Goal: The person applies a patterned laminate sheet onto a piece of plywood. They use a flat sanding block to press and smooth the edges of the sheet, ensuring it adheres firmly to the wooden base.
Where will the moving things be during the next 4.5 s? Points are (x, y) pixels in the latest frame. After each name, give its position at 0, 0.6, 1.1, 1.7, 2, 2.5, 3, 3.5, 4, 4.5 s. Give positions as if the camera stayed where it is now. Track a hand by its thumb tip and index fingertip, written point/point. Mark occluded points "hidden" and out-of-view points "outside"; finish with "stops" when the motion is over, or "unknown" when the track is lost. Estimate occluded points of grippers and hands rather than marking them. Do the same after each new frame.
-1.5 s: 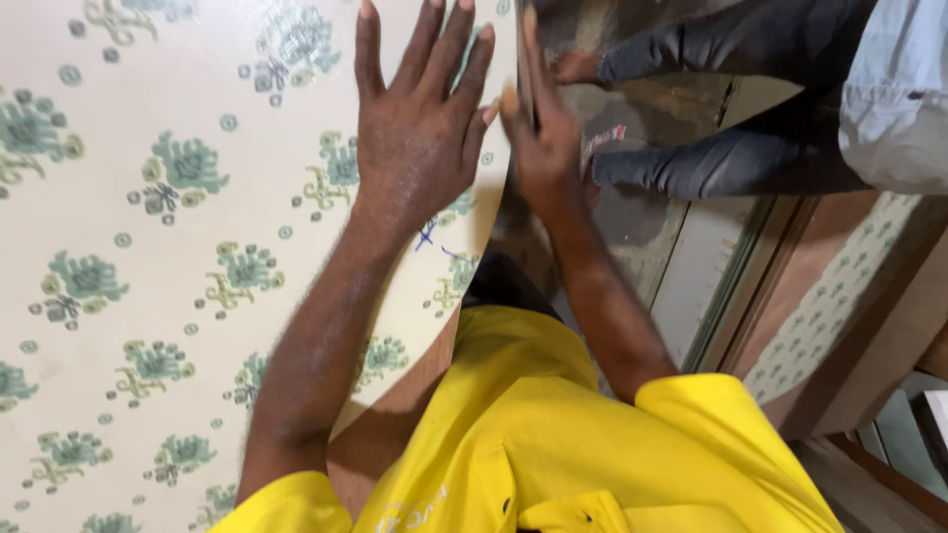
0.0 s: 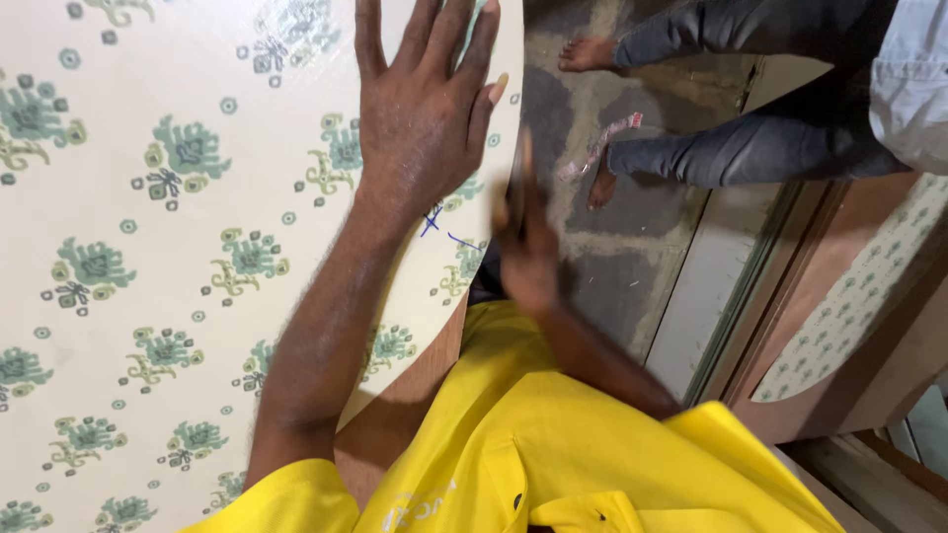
flat sanding block: (515, 195) (513, 195) (529, 112) (528, 77) (532, 60) (537, 64) (532, 115) (520, 166) (521, 149) (516, 200)
left hand: (482, 76)/(481, 5) (488, 74)/(480, 4) (492, 84)/(486, 15) (492, 91)/(488, 20) (496, 93)/(489, 24) (497, 88)/(494, 19) (496, 81)/(492, 12) (493, 67)/outside (491, 72)/(497, 5) (489, 56)/outside
right hand: (497, 206)/(514, 159) (492, 205)/(525, 156) (514, 134)/(508, 99) (505, 108)/(517, 64) (514, 87)/(526, 37) (513, 86)/(542, 13) (511, 122)/(534, 56) (504, 182)/(531, 113) (501, 172)/(531, 125) (490, 211)/(535, 148)

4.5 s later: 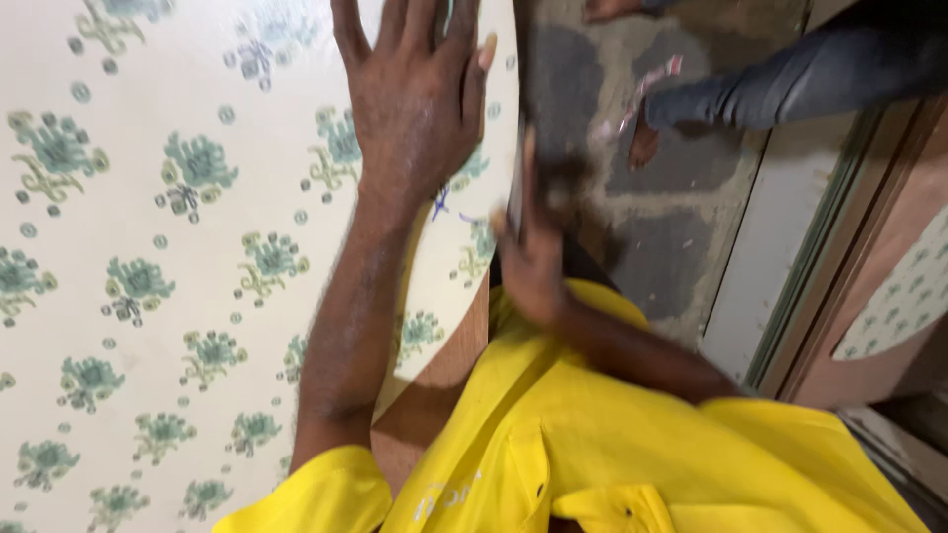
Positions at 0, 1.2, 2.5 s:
flat sanding block: (517, 192) (531, 83) (528, 132)
right hand: (490, 207)/(534, 135) (509, 96)/(540, 7) (506, 142)/(538, 78)

